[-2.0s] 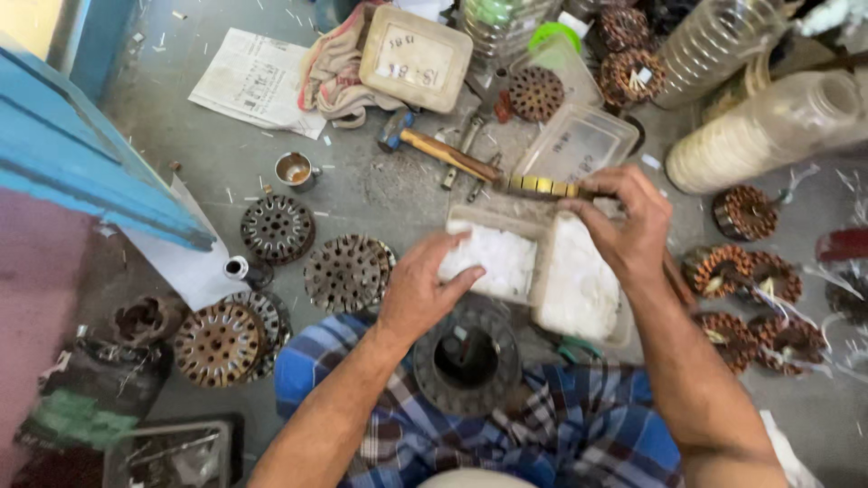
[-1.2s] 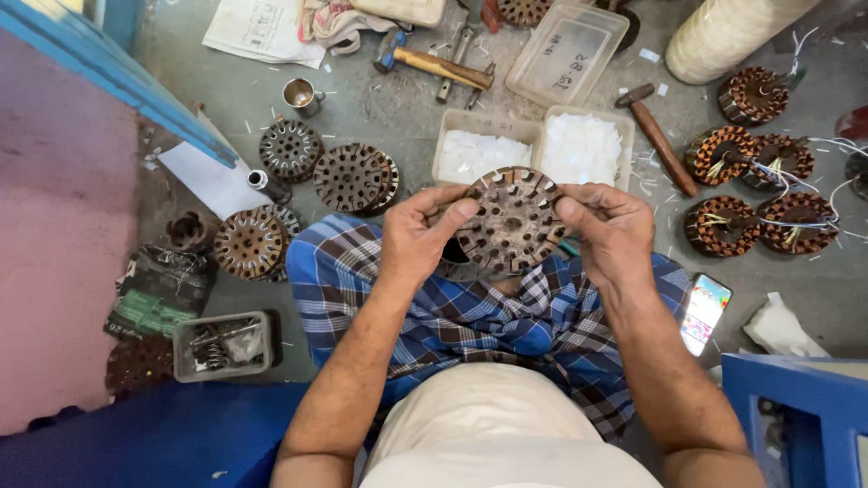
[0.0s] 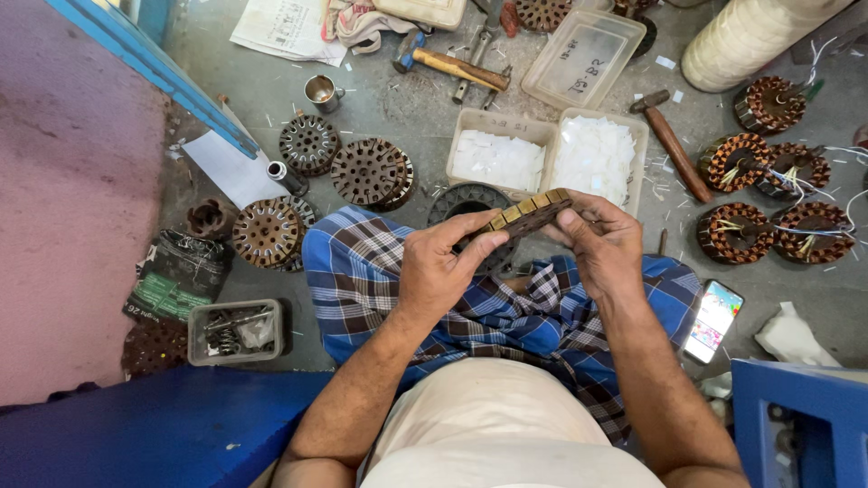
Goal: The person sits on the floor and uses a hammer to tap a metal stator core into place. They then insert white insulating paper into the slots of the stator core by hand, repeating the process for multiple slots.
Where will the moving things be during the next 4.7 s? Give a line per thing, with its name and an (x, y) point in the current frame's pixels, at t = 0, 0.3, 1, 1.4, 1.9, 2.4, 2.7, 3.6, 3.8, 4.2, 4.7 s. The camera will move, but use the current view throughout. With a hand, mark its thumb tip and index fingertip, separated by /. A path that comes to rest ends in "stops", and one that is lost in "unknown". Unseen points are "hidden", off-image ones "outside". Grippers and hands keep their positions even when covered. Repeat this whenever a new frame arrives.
slotted stator core with brass-coloured rim: (523, 218) (526, 219) (501, 216) (475, 212) (470, 219) (469, 219) (470, 219) (477, 222) stops
small white insulating paper piece: hidden hidden hidden hidden hidden hidden (604, 190) (504, 283) (498, 291) (487, 270) (479, 230)
left hand: (504, 239)/(498, 214) (506, 244)/(500, 217) (486, 232)/(479, 211) (471, 226)/(462, 211) (471, 230)/(460, 218) (470, 240)/(458, 228) (478, 244)/(454, 225) (495, 289)/(496, 284) (495, 291)/(491, 291) (478, 272)/(477, 272) (468, 245)/(469, 222)
right hand: (563, 214)/(561, 195) (563, 213)/(559, 194) (537, 207)/(530, 195) (570, 190)/(576, 174) (581, 201)/(586, 194) (595, 195)/(598, 187) (597, 191)/(603, 183) (512, 289)/(511, 281) (503, 291)/(503, 283) (495, 275)/(495, 263) (487, 234)/(487, 222)

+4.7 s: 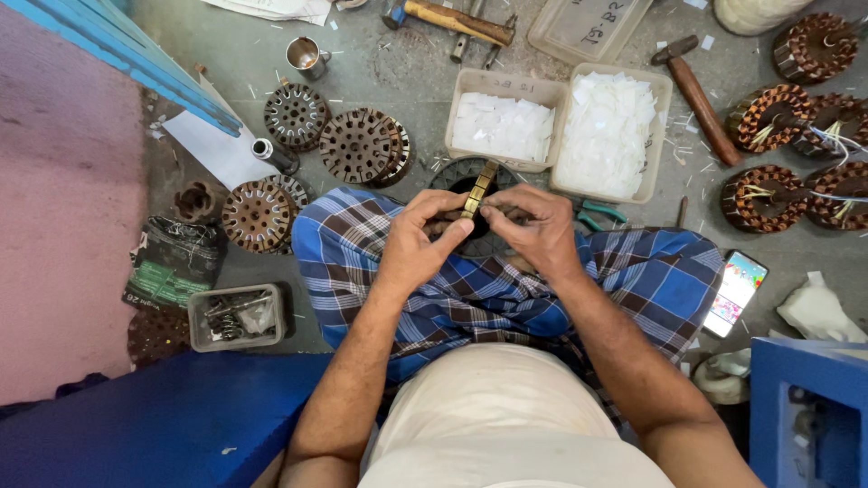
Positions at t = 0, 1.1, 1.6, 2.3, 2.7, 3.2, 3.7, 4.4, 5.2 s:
small white insulating paper piece: hidden hidden hidden hidden hidden hidden (607, 163) (509, 240) (491, 251)
left hand: (469, 225)/(469, 199) (468, 230)/(468, 204) (466, 230)/(465, 200) (471, 238)/(468, 206) (469, 231)/(463, 201) (472, 226)/(459, 207) (477, 231)/(461, 203) (499, 250)/(499, 237) (486, 250)/(484, 248)
right hand: (489, 212)/(488, 199) (489, 212)/(490, 204) (486, 213)/(487, 205) (484, 220)/(488, 209) (512, 204)/(512, 189) (592, 178)/(598, 165) (601, 164)/(608, 158) (512, 251)/(510, 241) (496, 259)/(497, 243)

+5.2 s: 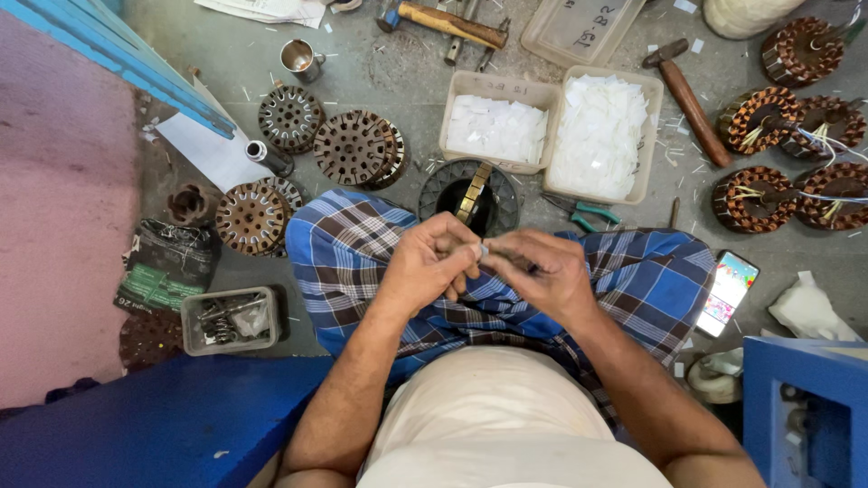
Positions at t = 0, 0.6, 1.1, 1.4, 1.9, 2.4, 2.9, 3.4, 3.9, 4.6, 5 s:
small white insulating paper piece: (483, 251) (473, 208) (472, 208) (472, 206) (474, 204) (474, 207) hidden hidden hidden hidden hidden
left hand: (477, 250)/(476, 248) (459, 227)/(458, 204) (460, 226)/(458, 204) (458, 226)/(457, 203) (458, 228)/(457, 198) (457, 231)/(458, 201) (462, 238)/(460, 210) (459, 235)/(457, 207) (463, 244)/(450, 209) (457, 232)/(447, 215) (468, 237)/(452, 210)
right hand: (488, 259)/(489, 242) (482, 214)/(480, 202) (480, 217)/(480, 203) (480, 210)/(479, 199) (484, 212)/(484, 199) (478, 211)/(479, 203) (480, 220)/(480, 211) (475, 216)/(479, 209) (532, 186)/(529, 179) (592, 168)/(595, 160) (596, 170)/(604, 155)

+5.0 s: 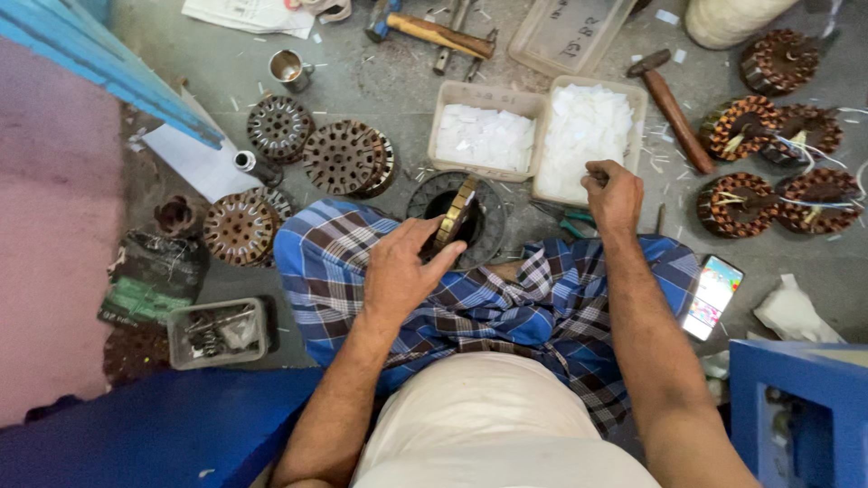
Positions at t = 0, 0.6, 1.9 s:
small white insulating paper piece: (590, 172) (498, 249) (464, 218)
left hand: (460, 247)/(444, 220) (492, 259)/(490, 245) (450, 239)/(449, 216)
right hand: (585, 179)/(591, 165) (511, 256)/(524, 207) (473, 221)/(472, 213)

